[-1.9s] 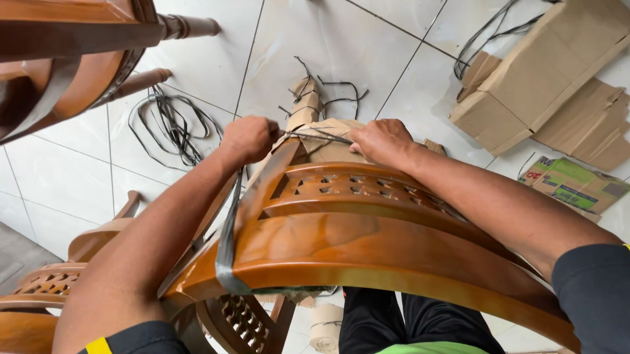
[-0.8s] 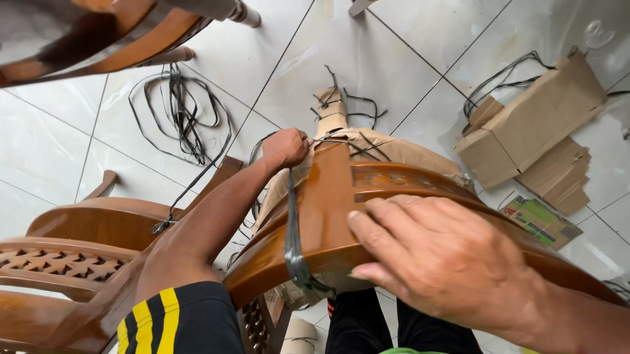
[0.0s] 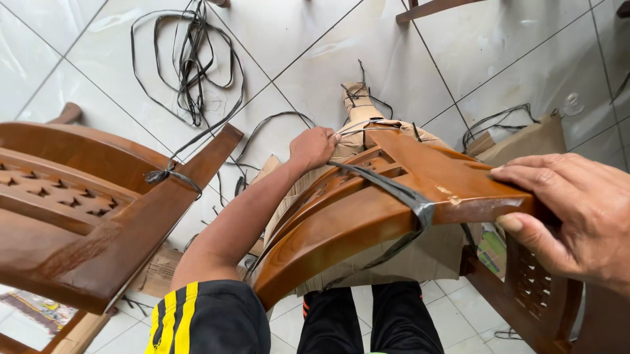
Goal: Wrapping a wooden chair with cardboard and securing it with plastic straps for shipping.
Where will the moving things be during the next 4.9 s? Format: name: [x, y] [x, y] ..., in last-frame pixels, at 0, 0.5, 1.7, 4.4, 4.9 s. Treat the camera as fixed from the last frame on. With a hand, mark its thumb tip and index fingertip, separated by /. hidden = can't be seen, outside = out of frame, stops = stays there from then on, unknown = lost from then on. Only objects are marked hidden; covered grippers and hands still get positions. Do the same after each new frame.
carved wooden corner chair with cardboard-wrapped seat: [394, 211] [401, 200] [378, 214] hidden hidden
long black plastic strap: [379, 181] [391, 173] [352, 208] [294, 308] [298, 298]
left hand: [336, 133]/[329, 148] [336, 132]/[333, 143] [325, 143]/[326, 155] [278, 262]/[285, 271] [280, 256]/[286, 263]
right hand: [505, 217]/[495, 171] [501, 215]/[492, 167] [308, 315]/[292, 294] unknown

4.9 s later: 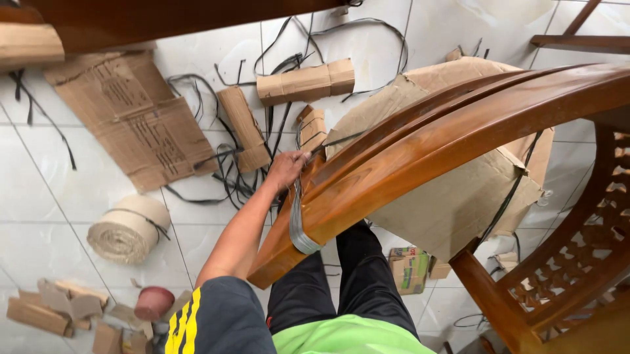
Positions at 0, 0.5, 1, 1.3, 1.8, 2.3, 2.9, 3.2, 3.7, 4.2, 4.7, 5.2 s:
long black plastic strap: [296, 206] [313, 207] [315, 213] [259, 243] [297, 202] [311, 199] [352, 215] [398, 241] [440, 219] [468, 204] [491, 194] [497, 200]
left hand: [309, 154]/[304, 166] [303, 159]/[302, 170] [304, 159]/[299, 173] [301, 163]/[291, 177] [296, 172]/[298, 187] [304, 178]/[304, 189] [307, 189]/[301, 182] [380, 232]/[391, 219] [411, 215]/[410, 211] [435, 207]/[423, 205] [466, 196]/[464, 199] [467, 197]/[468, 195]

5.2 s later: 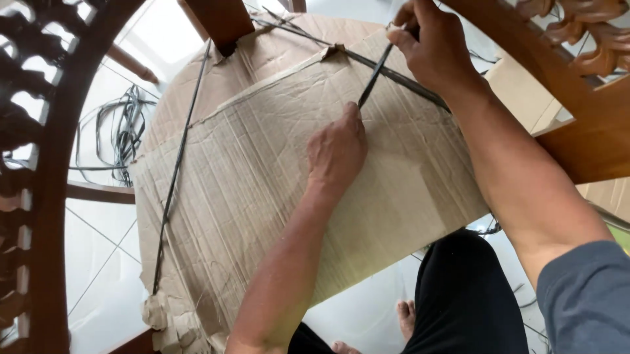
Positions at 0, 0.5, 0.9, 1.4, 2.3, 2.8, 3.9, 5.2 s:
long black plastic strap: [375, 77] [374, 73] [373, 69] [371, 70] [368, 70] [368, 77] [385, 119] [394, 174]
right hand: [392, 34]/[402, 25] [404, 49]/[407, 49] [395, 70]/[397, 61] [399, 86]/[405, 78] [394, 79]/[387, 77] [399, 98]/[399, 81] [399, 157]/[406, 147] [444, 190]/[437, 181]

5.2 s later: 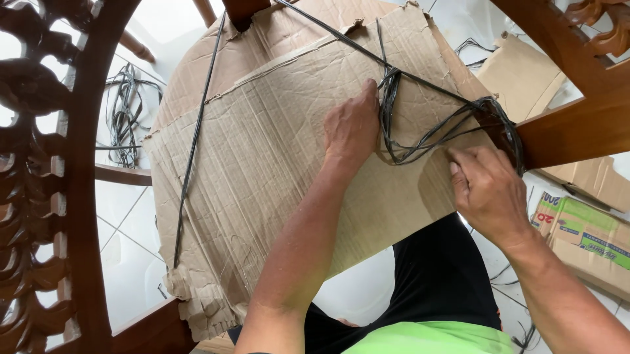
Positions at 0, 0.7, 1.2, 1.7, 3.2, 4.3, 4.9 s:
long black plastic strap: [404, 152] [402, 148] [378, 179] [401, 176] [382, 168] [375, 155] [370, 152]
left hand: [367, 101]/[371, 97] [369, 102]/[373, 97] [376, 96]/[373, 86] [373, 101]/[374, 93] [380, 94]/[374, 82] [378, 90]/[373, 93] [375, 88]/[370, 93]
right hand: [453, 166]/[446, 158] [443, 135]/[450, 133] [386, 213]/[381, 206] [458, 156]/[456, 151] [425, 189]/[416, 161] [386, 169]/[372, 160] [360, 176]/[357, 180]

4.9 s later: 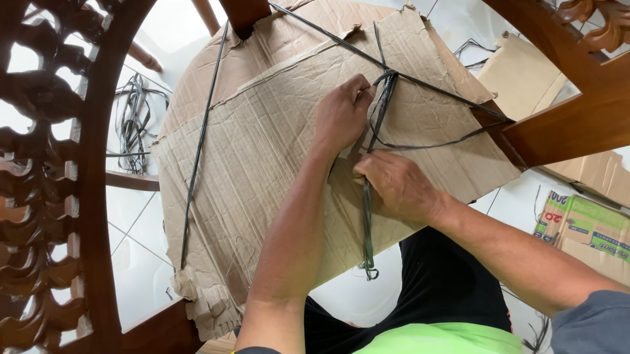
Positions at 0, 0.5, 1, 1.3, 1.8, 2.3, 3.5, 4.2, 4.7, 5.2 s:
long black plastic strap: [370, 152] [361, 155] [342, 169] [345, 164] [345, 172] [329, 186] [327, 203] [302, 217] [304, 207] [310, 211]
left hand: [374, 90]/[370, 95] [376, 94]/[371, 98] [372, 98]/[371, 99] [360, 89]/[359, 87] [316, 175]/[320, 163] [297, 222]/[296, 224] [269, 307]/[262, 316] [241, 298]/[238, 304] [275, 250]/[273, 238] [302, 228]/[297, 228]
right hand: [360, 176]/[358, 180] [333, 188]/[356, 207] [322, 196]/[347, 225] [323, 194]/[346, 220] [320, 189]/[343, 217] [310, 198]/[338, 226] [304, 198]/[331, 225] [281, 224]/[315, 239] [272, 216]/[303, 241] [278, 219]/[310, 246]

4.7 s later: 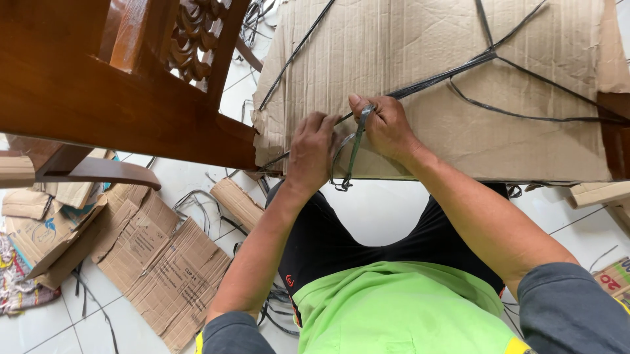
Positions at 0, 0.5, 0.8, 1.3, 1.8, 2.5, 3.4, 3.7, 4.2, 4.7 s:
long black plastic strap: [379, 103] [385, 103] [388, 104] [393, 102] [385, 99] [389, 96] [397, 96] [391, 79] [381, 69] [362, 48]
left hand: [335, 133]/[338, 123] [367, 122]/[365, 117] [371, 114]/[373, 113] [369, 116]/[366, 114] [365, 98]/[384, 94] [365, 103]/[389, 91] [394, 103]/[394, 95] [380, 87]/[384, 87] [367, 75]/[373, 78] [340, 39]/[348, 63]
right hand: [353, 91]/[365, 128] [359, 90]/[371, 129] [363, 96]/[372, 132] [367, 93]/[371, 132] [502, 40]/[519, 29] [490, 35]/[498, 56] [490, 23]/[493, 39] [490, 21]/[492, 37] [479, 10]/[480, 19] [478, 3]/[482, 20]

